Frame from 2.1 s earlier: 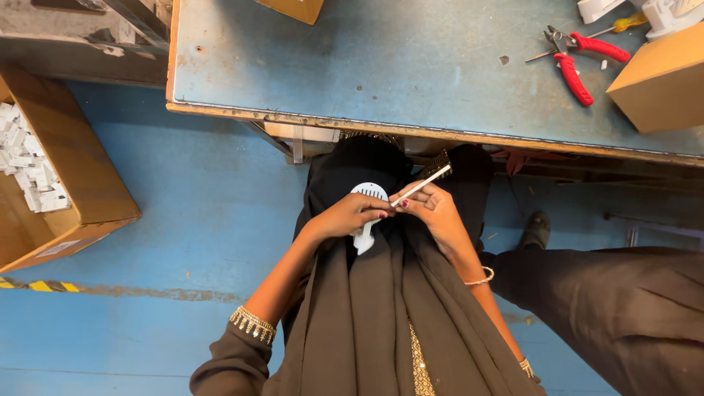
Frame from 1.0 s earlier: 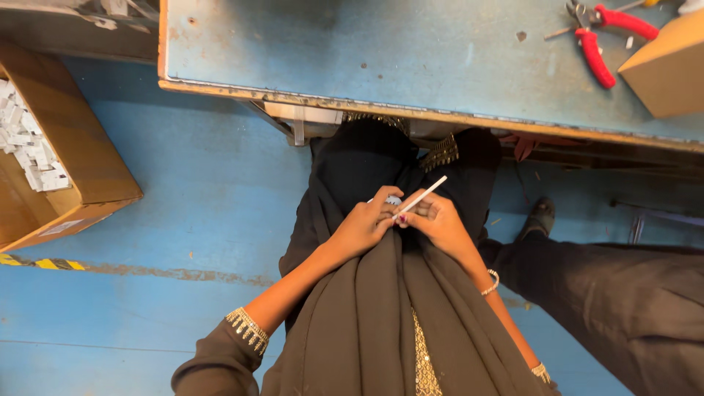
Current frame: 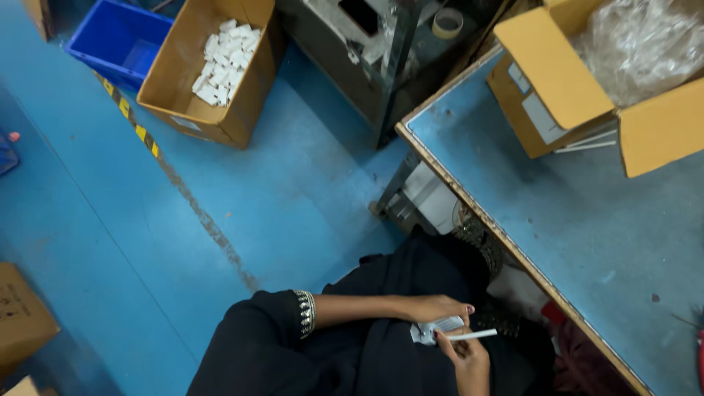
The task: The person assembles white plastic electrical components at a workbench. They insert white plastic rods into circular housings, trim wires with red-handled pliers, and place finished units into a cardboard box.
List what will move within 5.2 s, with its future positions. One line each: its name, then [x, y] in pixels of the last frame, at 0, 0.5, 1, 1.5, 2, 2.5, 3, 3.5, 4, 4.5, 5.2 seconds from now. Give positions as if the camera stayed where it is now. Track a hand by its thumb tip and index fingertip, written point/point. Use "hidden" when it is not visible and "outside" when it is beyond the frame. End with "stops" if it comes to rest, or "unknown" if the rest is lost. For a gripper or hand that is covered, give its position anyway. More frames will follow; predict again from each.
white slotted circular housing: [433, 329] [438, 329] [444, 287] [431, 284] [424, 288] [500, 294] [517, 303] [516, 302] [629, 268] [701, 269] [701, 269]
thin white plastic rod: [471, 334] [474, 332] [485, 289] [463, 287] [451, 283] hidden hidden hidden hidden hidden hidden
left hand: [465, 308]/[463, 329] [473, 311]/[465, 329] [483, 266]/[484, 275] [463, 267]/[459, 277] [455, 268]/[448, 275] [523, 248]/[525, 273] [562, 260]/[553, 288] [570, 267]/[552, 287] [638, 206]/[648, 231] [562, 216]/[561, 216] [566, 220]/[568, 213]
right hand: [441, 336]/[442, 334] [447, 326]/[450, 331] [463, 292]/[459, 290] [446, 287]/[441, 287] [444, 282]/[442, 285] [539, 324]/[535, 306] [529, 310]/[525, 304] [517, 299]/[523, 314] [598, 290]/[638, 286] outside outside

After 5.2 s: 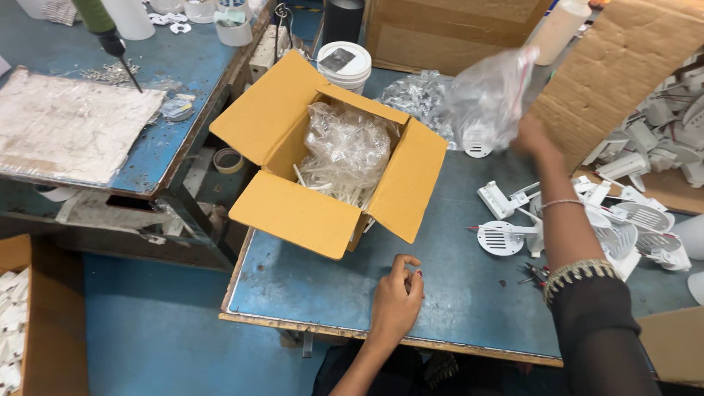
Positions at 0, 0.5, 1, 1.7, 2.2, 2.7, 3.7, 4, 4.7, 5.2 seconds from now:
white slotted circular housing: [480, 139] [534, 162] [485, 298] [416, 342] [375, 383] outside outside outside stops
thin white plastic rod: hidden hidden hidden hidden hidden [476, 284] [569, 357] [549, 360] [554, 367] [553, 372]
clear zip bag of small parts: [468, 101] [584, 260] stops
left hand: [419, 273]/[417, 264] [417, 274]/[416, 265] [449, 318]/[454, 291] [405, 327]/[410, 325] [358, 336]/[370, 328] [409, 356]/[416, 347] outside/[480, 394] outside outside/[483, 393] outside
right hand: [499, 140]/[496, 109] [523, 148]/[526, 153] [524, 298]/[494, 299] [442, 331]/[420, 342] [388, 207]/[380, 196] [480, 303]/[476, 290] [548, 368]/[544, 352] [535, 372]/[530, 357] [544, 373]/[536, 360] [544, 379]/[532, 370]

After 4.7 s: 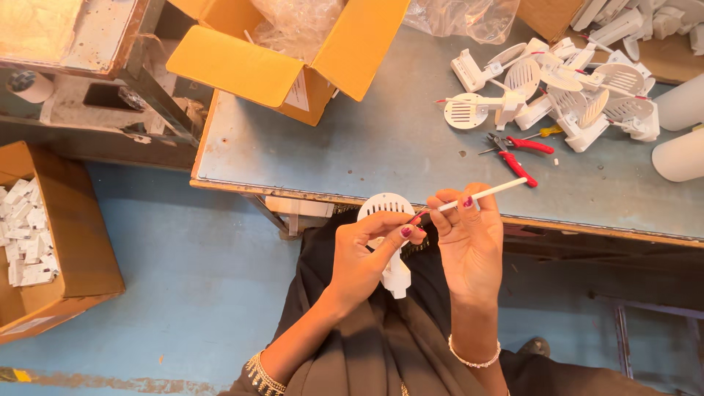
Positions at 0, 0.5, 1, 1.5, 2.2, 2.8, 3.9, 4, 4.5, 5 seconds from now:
white slotted circular housing: [389, 234] [391, 237] [392, 239] [388, 242] [387, 260] [364, 260] [364, 275] stops
thin white plastic rod: [481, 195] [478, 199] [479, 200] [486, 194] [460, 217] [407, 240] [399, 245] [401, 244] [393, 257] [388, 266]
left hand: [409, 230]/[417, 220] [412, 233]/[419, 225] [416, 235]/[423, 225] [418, 241]/[426, 233] [404, 243]/[413, 225] [374, 270]/[381, 245] [368, 300]/[368, 278] [367, 301]/[369, 278] [367, 296]/[349, 266] [363, 296]/[347, 265]
right hand: [470, 199]/[468, 193] [468, 203]/[463, 200] [467, 204]/[465, 199] [464, 203]/[462, 200] [433, 233]/[428, 225] [392, 253]/[389, 251] [386, 255]/[387, 254] [385, 257]/[384, 255] [373, 270]/[371, 274] [369, 276]/[365, 279]

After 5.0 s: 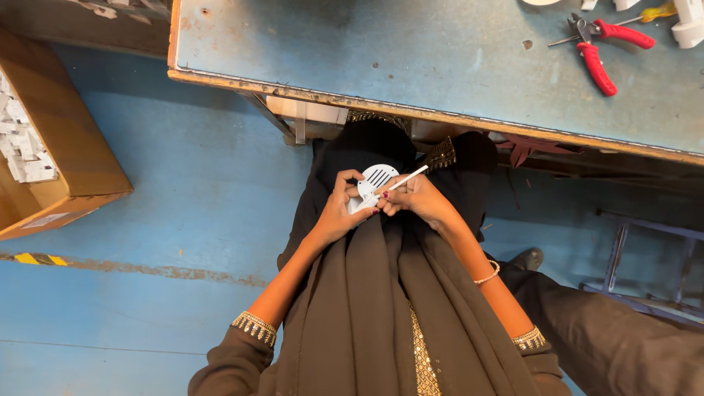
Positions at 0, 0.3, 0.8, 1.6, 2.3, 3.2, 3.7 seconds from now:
white slotted circular housing: [374, 187] [376, 187] [376, 187] [377, 186] [377, 186] [396, 162] outside
thin white plastic rod: [405, 180] [404, 180] [395, 181] [397, 184] hidden hidden outside
left hand: [376, 210]/[360, 178] [378, 210]/[363, 179] [378, 212]/[362, 178] [378, 210]/[363, 176] [379, 209]/[363, 176] [405, 187]/[385, 144] [505, 23]/outside
right hand: [384, 191]/[379, 193] [377, 190]/[378, 193] [380, 190]/[381, 193] [382, 189]/[385, 193] [384, 188]/[385, 193] [419, 175]/[417, 161] outside

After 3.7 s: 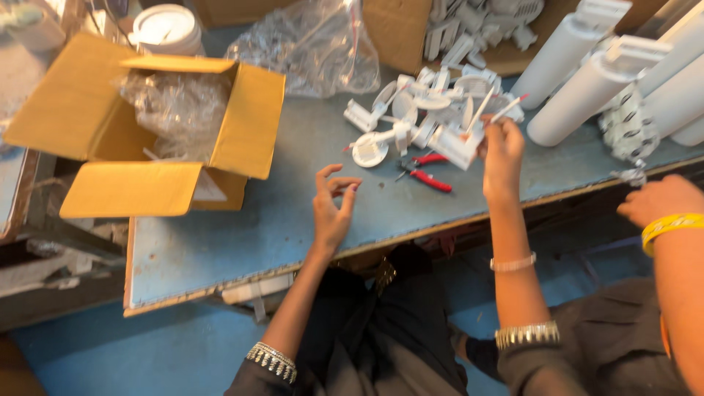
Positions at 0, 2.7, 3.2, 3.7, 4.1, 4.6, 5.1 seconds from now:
white slotted circular housing: [471, 132] [432, 89] stops
bunch of white plastic housings: hidden hidden [425, 51] [325, 172] [301, 184] stops
left hand: [357, 185]/[344, 164] [344, 114]/[345, 105] [352, 101]/[356, 100] [313, 162]/[299, 156] [322, 200]/[274, 184] [323, 200]/[279, 191] [318, 199]/[315, 202]

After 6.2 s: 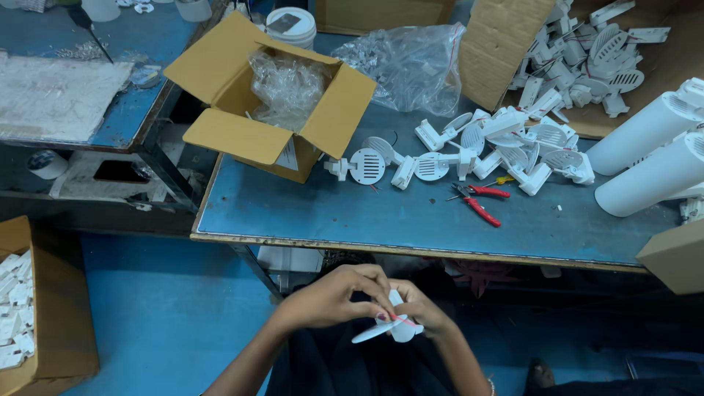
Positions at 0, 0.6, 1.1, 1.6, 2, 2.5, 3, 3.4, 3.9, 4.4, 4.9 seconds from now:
white slotted circular housing: [391, 322] [342, 327] [345, 334] [355, 345] [358, 347] [360, 350] [355, 348] stops
red-handled cutting pliers: [479, 200] [479, 200] [486, 202] [399, 297] [406, 299] [404, 300] [399, 341] [392, 344] [393, 343] [397, 339] [417, 323]
left hand: [380, 318]/[393, 311] [358, 294]/[363, 300] [354, 301]/[360, 307] [362, 314]/[369, 319] [364, 314]/[372, 319] [367, 316]/[373, 324] [362, 318]/[369, 326] [364, 323]/[372, 330] [364, 323]/[372, 330] [366, 322]/[373, 327] [359, 315]/[367, 324]
right hand: [389, 310]/[375, 298] [448, 249]/[457, 226] [488, 222]/[500, 203] [382, 311]/[384, 303] [382, 313]/[387, 306] [380, 314]/[384, 307] [390, 357]/[387, 364] [387, 364]/[386, 369] [387, 359]/[398, 374] [392, 355]/[400, 364] [407, 328]/[420, 325]

